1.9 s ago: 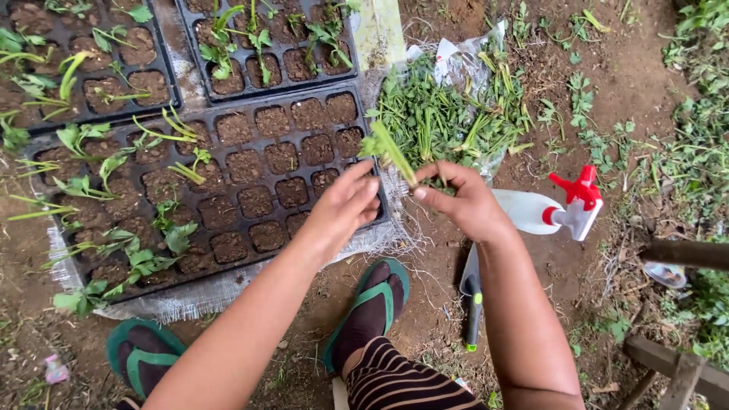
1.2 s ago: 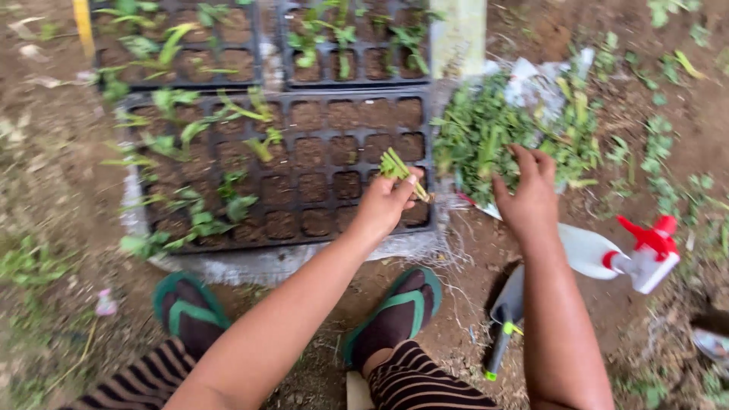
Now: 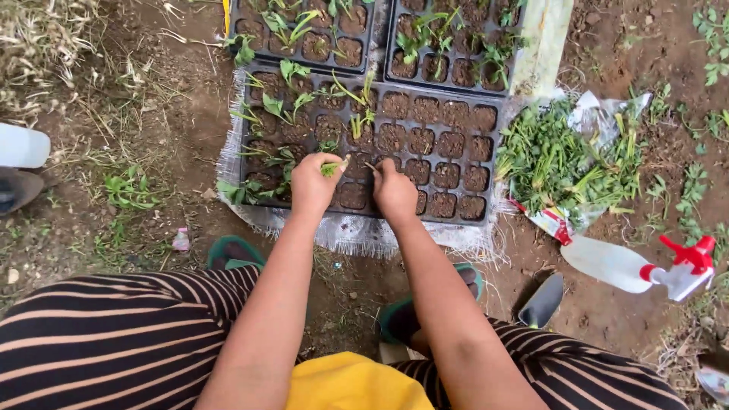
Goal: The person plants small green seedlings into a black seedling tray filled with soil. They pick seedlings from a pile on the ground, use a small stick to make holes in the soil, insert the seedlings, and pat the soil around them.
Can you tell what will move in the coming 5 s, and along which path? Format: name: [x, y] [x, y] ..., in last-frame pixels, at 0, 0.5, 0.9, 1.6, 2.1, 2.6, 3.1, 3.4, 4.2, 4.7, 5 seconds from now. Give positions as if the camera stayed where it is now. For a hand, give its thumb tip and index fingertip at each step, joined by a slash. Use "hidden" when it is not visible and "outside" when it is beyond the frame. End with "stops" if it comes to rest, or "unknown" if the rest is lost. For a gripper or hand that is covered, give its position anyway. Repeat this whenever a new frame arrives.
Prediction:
thick-stalked pale green seedling: [334, 167] [338, 162] [348, 161] [353, 152] [352, 153] [350, 153] [351, 152] [349, 151] [347, 155] stops
left hand: [338, 167]/[341, 160] [337, 167]/[341, 159] [347, 165]/[349, 161] [354, 154]/[351, 146] [352, 156]/[347, 144] [348, 157]/[343, 146] [354, 155]/[351, 149] [350, 153]/[347, 148] [350, 159]/[346, 153] stops

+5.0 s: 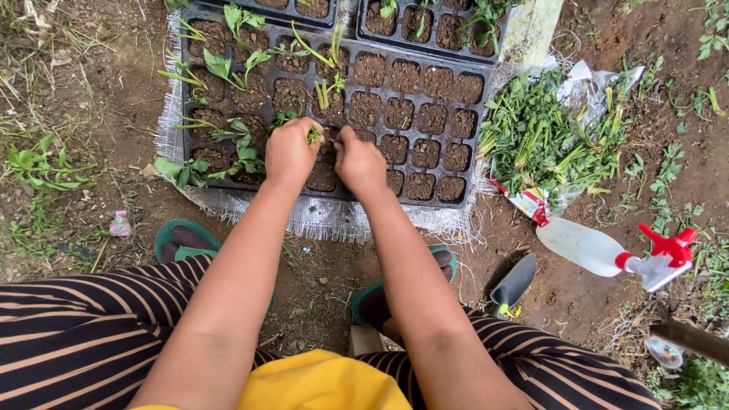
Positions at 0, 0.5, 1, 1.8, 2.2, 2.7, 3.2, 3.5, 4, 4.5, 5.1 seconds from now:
small wooden stick: [334, 141] [335, 131] [346, 144] [337, 158] [340, 161] [471, 131] [509, 134] [528, 134] [565, 134] [396, 180] [331, 191]
thin broad-leaved seedling: hidden hidden hidden hidden hidden hidden hidden hidden [558, 142] [351, 182] [275, 209]
left hand: [321, 135]/[309, 133] [321, 141]/[321, 133] [325, 146]/[327, 137] [329, 149]/[323, 143] [326, 143]/[321, 131] [343, 142]/[323, 111] [411, 151]/[414, 126] [432, 172]/[443, 153] [445, 188]/[453, 176] [370, 180]/[365, 176] [289, 198]/[284, 191]
right hand: [337, 145]/[339, 146] [344, 132]/[345, 134] [353, 145]/[355, 145] [343, 163]/[345, 161] [352, 162]/[352, 163] [473, 151]/[467, 146] [506, 147]/[508, 131] [504, 139]/[513, 121] [539, 129]/[549, 119] [380, 200]/[385, 188] [340, 199]/[337, 194]

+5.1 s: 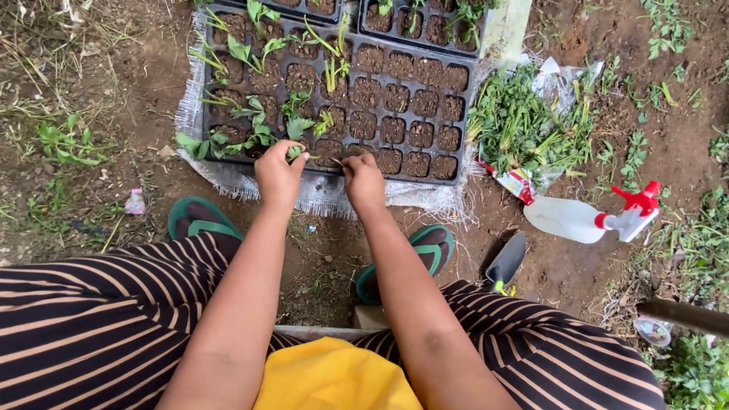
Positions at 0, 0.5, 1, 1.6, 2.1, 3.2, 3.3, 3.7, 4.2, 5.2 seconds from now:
small wooden stick: [338, 162] [336, 157] [340, 153] [340, 154] [342, 153] [469, 122] [489, 124] [507, 121] [548, 74] [382, 62]
thin broad-leaved seedling: [297, 154] [312, 143] [316, 142] [321, 142] [331, 146] [342, 129] stops
leafy green seedling: hidden hidden hidden hidden hidden hidden hidden hidden [515, 66] [377, 27]
left hand: [305, 155]/[301, 148] [317, 142]/[312, 137] [325, 143]/[322, 139] [327, 147]/[320, 139] [331, 149]/[327, 141] [367, 130]/[365, 118] [382, 127]/[383, 115] [413, 118]/[418, 112] [481, 111]/[482, 105] [373, 33]/[378, 21]
right hand: [346, 168]/[344, 164] [342, 159]/[340, 158] [346, 156]/[345, 154] [347, 158]/[345, 157] [349, 156]/[346, 154] [464, 130]/[466, 126] [481, 129]/[483, 123] [498, 124]/[499, 123] [525, 82]/[531, 76] [397, 65]/[387, 60]

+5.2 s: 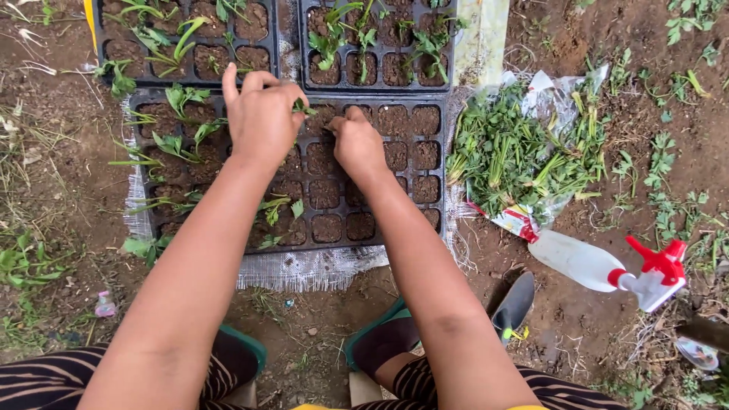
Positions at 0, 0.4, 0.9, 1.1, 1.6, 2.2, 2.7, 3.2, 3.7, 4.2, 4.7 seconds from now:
small wooden stick: [328, 132] [329, 119] [329, 128] [329, 120] [331, 117] [327, 127] [336, 113] [334, 122] [331, 131] [540, 141] [486, 184]
left hand: [301, 116]/[304, 103] [305, 115]/[307, 104] [307, 110]/[308, 101] [305, 110]/[307, 101] [307, 116]/[302, 108] [311, 118]/[304, 108] [306, 119]/[308, 109] [313, 121]/[309, 109] [315, 123]/[310, 107] [338, 116]/[326, 83] [394, 228]/[397, 212]
right hand: [345, 134]/[334, 127] [344, 122]/[334, 120] [347, 130]/[335, 130] [346, 125]/[335, 122] [344, 123]/[337, 118] [340, 131]/[333, 129] [357, 126]/[342, 113] [343, 128]/[330, 123] [353, 136]/[339, 133] [535, 152]/[533, 145] [466, 186]/[469, 179]

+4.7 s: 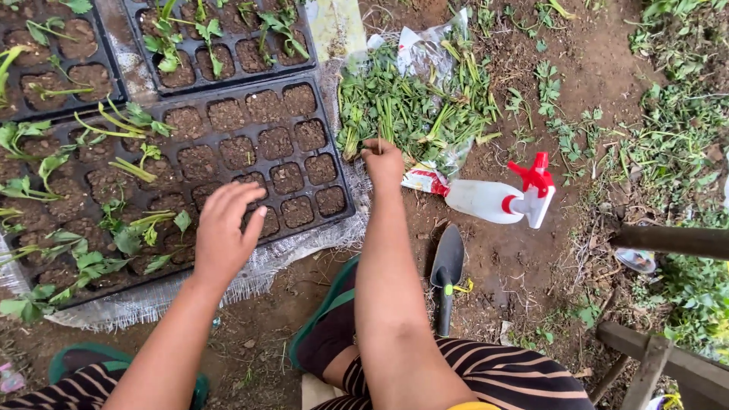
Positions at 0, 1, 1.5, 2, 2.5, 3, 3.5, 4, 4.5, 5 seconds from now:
small wooden stick: [379, 146] [291, 152] [222, 153] [202, 161] [199, 161] [205, 156] [202, 159] [204, 159] [205, 155] [188, 185]
short dark green seedling: [367, 151] [265, 161] [154, 169] [183, 153] [200, 153] stops
left hand: [261, 207]/[263, 190] [264, 208]/[263, 185] [137, 193]/[123, 175] [149, 159]/[155, 149] [160, 149]/[161, 154] [163, 153]/[162, 166] [168, 150]/[165, 164] [172, 152]/[169, 162] [178, 155]/[178, 153] [169, 149]/[170, 157]
right hand: [361, 153]/[362, 145] [259, 181]/[259, 166] [215, 173]/[223, 157] [215, 163]/[213, 159] [209, 161]/[208, 161] [216, 160]/[215, 159] [213, 159]/[212, 158] [215, 162]/[211, 159] [220, 158]/[217, 157] [203, 186]/[197, 180]

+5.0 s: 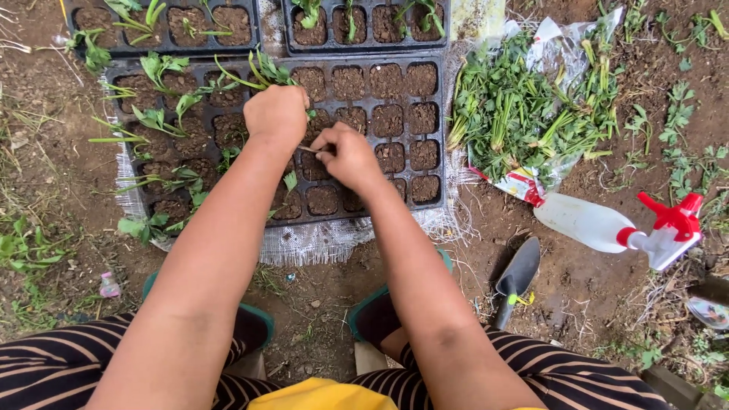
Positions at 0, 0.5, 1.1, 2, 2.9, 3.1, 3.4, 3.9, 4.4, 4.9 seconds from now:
small wooden stick: [309, 149] [324, 131] [338, 115] [500, 127] [557, 125] [603, 130] [685, 125] [422, 246] [341, 185] [322, 187]
thin-stemmed leafy seedling: hidden hidden hidden hidden hidden [580, 115] [608, 121] [336, 244] [225, 197] [284, 170]
left hand: [297, 110]/[296, 118] [295, 114]/[301, 128] [315, 126]/[305, 102] [400, 232]/[403, 199] [390, 233]/[386, 204] [392, 229]/[389, 199] [412, 242]/[414, 212] [353, 244]/[370, 226] [231, 209]/[221, 192] [273, 186]/[274, 163]
right hand: [322, 153]/[318, 146] [336, 136]/[333, 133] [355, 116]/[352, 113] [492, 143]/[499, 122] [543, 138]/[558, 122] [582, 121]/[589, 112] [644, 109]/[667, 99] [383, 259]/[388, 249] [352, 212]/[349, 202] [336, 206]/[336, 194]

